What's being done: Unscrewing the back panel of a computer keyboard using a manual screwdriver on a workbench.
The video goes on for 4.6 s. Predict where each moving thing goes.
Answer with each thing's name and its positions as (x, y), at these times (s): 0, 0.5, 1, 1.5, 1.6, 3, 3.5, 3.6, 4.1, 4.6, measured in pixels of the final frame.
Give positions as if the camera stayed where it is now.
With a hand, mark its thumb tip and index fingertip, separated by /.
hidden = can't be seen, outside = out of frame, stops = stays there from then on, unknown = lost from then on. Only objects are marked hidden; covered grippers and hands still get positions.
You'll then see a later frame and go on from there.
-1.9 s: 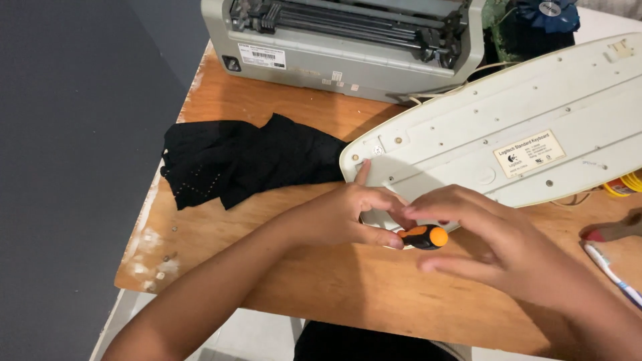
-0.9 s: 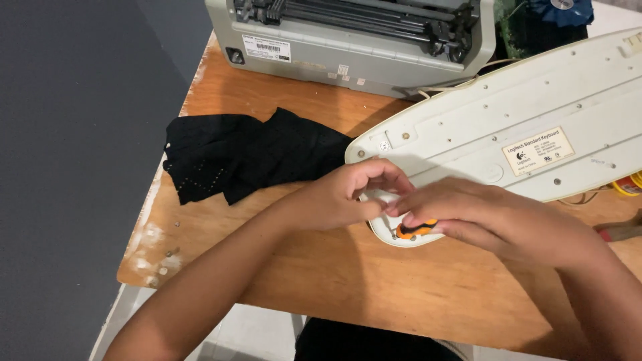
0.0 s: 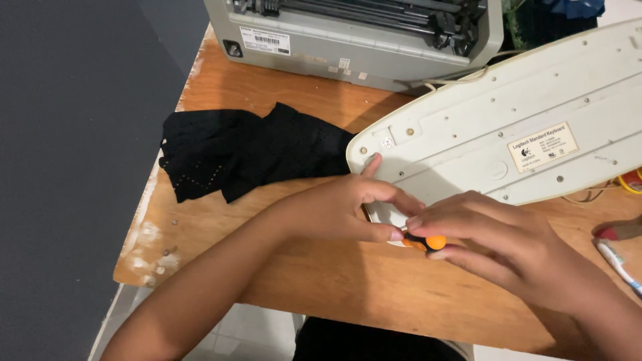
white Logitech keyboard: (528, 122) (529, 123) (535, 123) (550, 130) (555, 131) (532, 128) (550, 127) (556, 125) outside outside
orange and black screwdriver: (419, 241) (429, 261) (424, 236) (623, 271) (639, 286) (537, 219) (551, 216) (559, 217) hidden hidden
left hand: (400, 238)/(421, 220) (407, 250)/(417, 237) (399, 241)/(415, 221) (407, 238)/(414, 239) (420, 221)/(427, 222) unknown
right hand: (444, 258)/(414, 227) (448, 264)/(415, 261) (446, 255)/(433, 223) (639, 290)/outside outside (546, 170)/(529, 165) (564, 170)/(546, 159) (575, 171)/(555, 160) outside outside

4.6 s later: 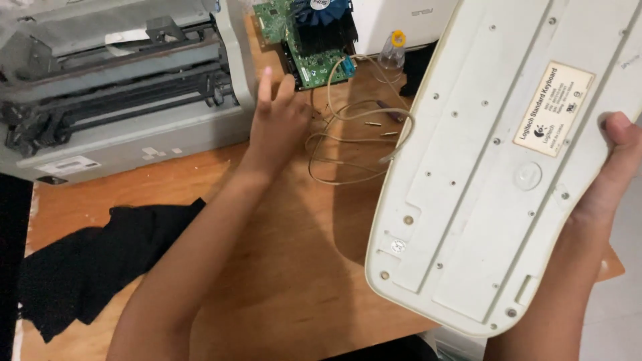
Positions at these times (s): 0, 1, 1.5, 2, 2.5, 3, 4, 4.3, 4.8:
white Logitech keyboard: (524, 102) (460, 113) (371, 193) (335, 244) (332, 223) stops
orange and black screwdriver: hidden hidden (434, 293) (416, 315) (398, 338) (531, 344) (546, 289) (544, 287) (516, 290)
left hand: (299, 105)/(299, 112) (387, 137)/(371, 97) (307, 131)/(336, 112) (297, 187)/(316, 178) (299, 170)/(315, 162) (353, 190)/(362, 163) (445, 218)/(453, 162) (445, 220)/(453, 161) (459, 251)/(464, 177)
right hand: (613, 119)/(575, 81) (534, 132)/(493, 113) (413, 287)/(404, 289) unknown

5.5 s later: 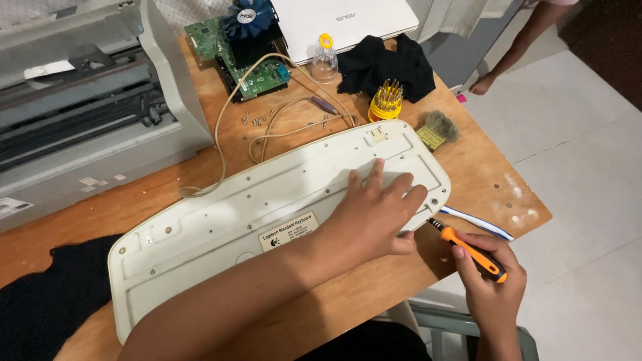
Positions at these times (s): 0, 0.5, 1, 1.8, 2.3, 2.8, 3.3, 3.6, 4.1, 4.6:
orange and black screwdriver: (464, 248) (495, 245) (447, 253) (433, 245) (437, 242) (465, 231) (454, 216) (364, 250) (363, 243) (346, 250)
left hand: (406, 236)/(408, 199) (403, 236)/(404, 199) (404, 231)/(402, 200) (413, 227)/(409, 189) (356, 267)/(355, 196) (286, 284)/(294, 215) (190, 337)/(177, 332) (181, 334)/(170, 318) (177, 303)/(188, 303) (180, 303)/(174, 312)
right hand: (460, 244)/(463, 236) (489, 242)/(494, 239) (440, 254)/(424, 225) (421, 219)/(426, 226) (430, 218)/(426, 223) (449, 224)/(442, 219) (425, 209)/(424, 209) (366, 242)/(353, 232) (363, 229)/(354, 222) (343, 255)/(340, 230)

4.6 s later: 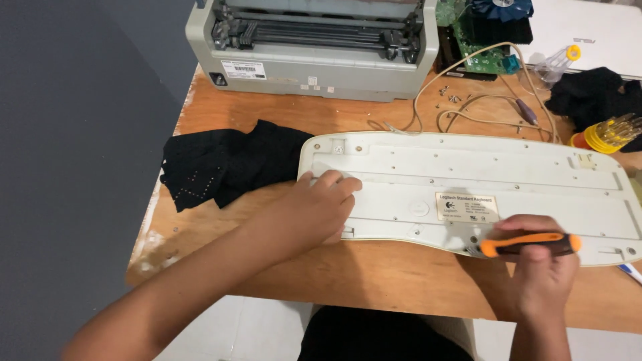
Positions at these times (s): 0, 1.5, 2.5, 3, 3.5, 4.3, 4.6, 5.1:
white Logitech keyboard: (469, 193) (469, 193) (469, 193) (469, 193) (469, 193) (467, 187) (477, 187) (490, 179)
orange and black screwdriver: (519, 246) (536, 269) outside outside outside outside outside outside
left hand: (332, 214)/(326, 218) (357, 248)/(395, 202) (564, 264)/(583, 221) (566, 265)/(592, 228) (569, 262)/(598, 239) (559, 273)/(609, 243) (589, 263)/(626, 241) (603, 241)/outside
right hand: (531, 246)/(508, 227) (512, 261)/(530, 261) outside outside (628, 290)/(631, 288) (629, 279)/(604, 270) outside/(621, 270) outside

